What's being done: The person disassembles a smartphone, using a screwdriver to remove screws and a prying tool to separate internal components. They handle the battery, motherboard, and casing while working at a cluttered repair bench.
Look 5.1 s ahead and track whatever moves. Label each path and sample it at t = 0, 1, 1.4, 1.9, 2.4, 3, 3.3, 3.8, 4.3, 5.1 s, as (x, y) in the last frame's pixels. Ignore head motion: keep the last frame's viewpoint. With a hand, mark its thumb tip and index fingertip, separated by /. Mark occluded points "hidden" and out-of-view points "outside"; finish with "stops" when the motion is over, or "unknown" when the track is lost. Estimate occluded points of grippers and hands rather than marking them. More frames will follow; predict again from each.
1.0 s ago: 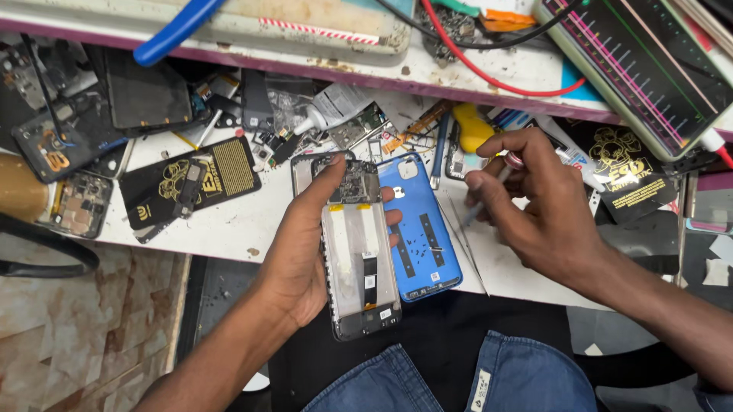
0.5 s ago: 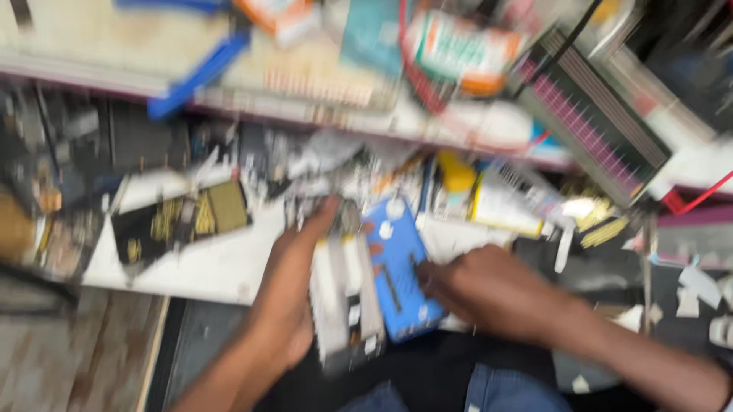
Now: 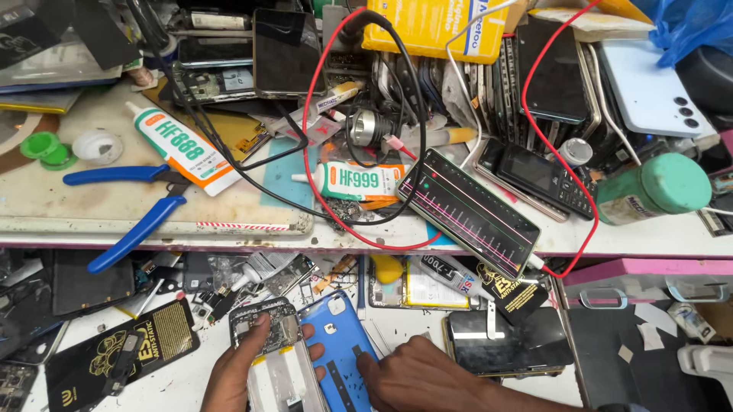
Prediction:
opened smartphone chassis with motherboard: (282, 380) (299, 376) (301, 379) (302, 377) (302, 378) (293, 380) (291, 379) (290, 377) (298, 376) (302, 385)
left hand: (259, 311)/(291, 323) (277, 308)/(301, 317) (281, 309)/(302, 317) (282, 308)/(302, 317) (283, 309)/(302, 318) (278, 314)/(299, 320) (275, 314)/(297, 323) (275, 313)/(300, 323) (281, 316)/(300, 324) (268, 307)/(319, 326)
right hand: (384, 381)/(365, 349) (459, 192)/(446, 181) (454, 184)/(443, 175) (465, 177)/(450, 166) (458, 180)/(445, 170) (508, 214)/(495, 203) (521, 249)/(506, 230) (536, 239)/(522, 224) (538, 239)/(530, 226) (456, 312)/(451, 313)

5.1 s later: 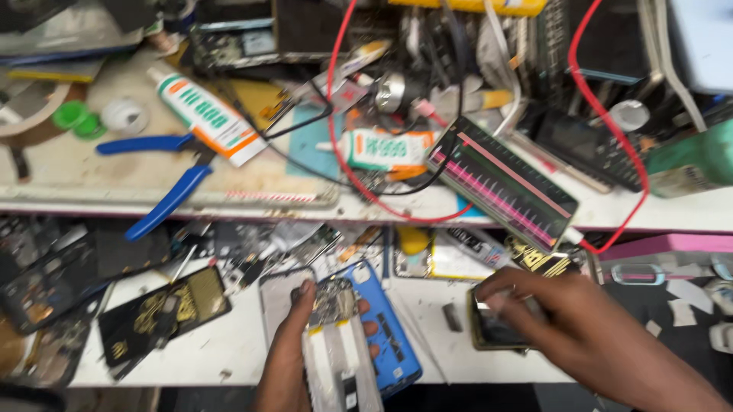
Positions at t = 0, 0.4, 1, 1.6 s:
opened smartphone chassis with motherboard: (338, 355) (330, 370) (325, 365) (322, 362)
right hand: (498, 295)/(491, 295) (407, 342)/(381, 320) (417, 268)/(414, 276) (402, 349)/(380, 334)

